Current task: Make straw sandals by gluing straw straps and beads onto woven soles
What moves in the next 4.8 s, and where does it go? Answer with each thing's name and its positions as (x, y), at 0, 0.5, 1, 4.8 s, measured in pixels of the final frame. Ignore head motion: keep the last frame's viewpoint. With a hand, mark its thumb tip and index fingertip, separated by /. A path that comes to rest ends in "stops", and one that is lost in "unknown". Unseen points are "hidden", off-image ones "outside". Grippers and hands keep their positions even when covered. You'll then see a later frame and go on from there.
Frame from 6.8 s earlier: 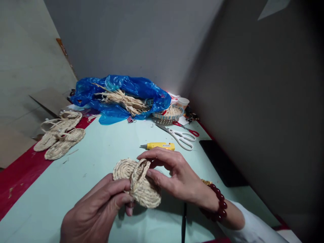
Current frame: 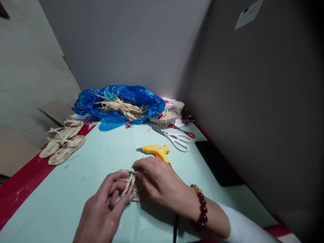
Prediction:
small woven straw sandal: (131, 186) (130, 189) (130, 188) (127, 166)
left hand: (132, 186)/(127, 176) (128, 181)/(125, 172) (124, 188)/(126, 180) (112, 165)/(116, 157)
right hand: (140, 175)/(132, 174) (129, 184)/(128, 184) (133, 187)/(129, 184) (131, 166)/(135, 167)

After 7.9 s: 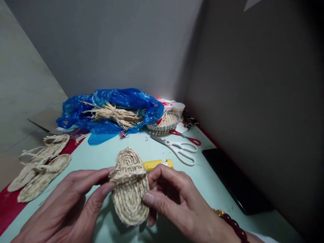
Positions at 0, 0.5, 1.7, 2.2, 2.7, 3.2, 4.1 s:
small woven straw sandal: (130, 187) (129, 187) (128, 219) (126, 227) (123, 230) (123, 232) hidden
yellow hot glue gun: (160, 164) (160, 164) (160, 164) (160, 164) (160, 164) (160, 164) (155, 169)
left hand: (110, 181)/(110, 170) (110, 183)/(115, 175) (122, 211)/(133, 209) (123, 214)/(131, 213) (107, 207)/(111, 207) (117, 221)/(125, 217) unknown
right hand: (140, 197)/(148, 195) (136, 201)/(147, 196) (136, 204)/(127, 208) (142, 220)/(132, 223) (135, 219)/(133, 222) (134, 222)/(131, 223) (167, 176)/(169, 184)

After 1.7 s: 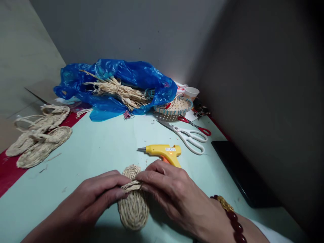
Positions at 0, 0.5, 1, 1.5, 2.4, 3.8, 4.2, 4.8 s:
small woven straw sandal: (133, 198) (131, 205) (128, 208) (128, 210) hidden hidden (133, 186) (123, 163)
yellow hot glue gun: (167, 153) (167, 153) (167, 153) (167, 153) (163, 153) (162, 157) (189, 166) (173, 155)
left hand: (126, 189)/(137, 188) (128, 193)/(136, 192) (111, 184)/(115, 184) (121, 198)/(130, 196) unknown
right hand: (144, 186)/(132, 187) (148, 200)/(137, 202) (142, 199)/(139, 202) (141, 202)/(136, 202) (181, 161)/(184, 170) (172, 152)/(162, 162) (198, 152)/(175, 145) (182, 135)/(176, 137)

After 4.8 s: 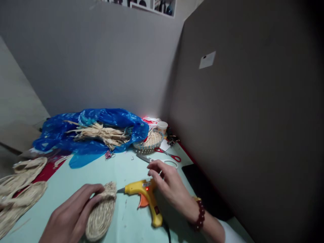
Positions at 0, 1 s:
small woven straw sandal: (102, 211) (103, 193)
right hand: (151, 172)/(147, 174) (151, 196)/(156, 198)

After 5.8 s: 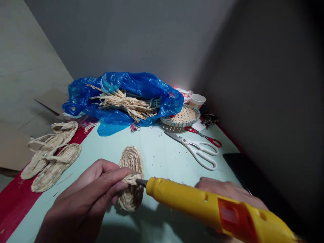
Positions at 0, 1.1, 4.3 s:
yellow hot glue gun: (210, 206) (196, 206) (173, 168)
left hand: (129, 177)/(127, 180) (113, 181)/(122, 177) unknown

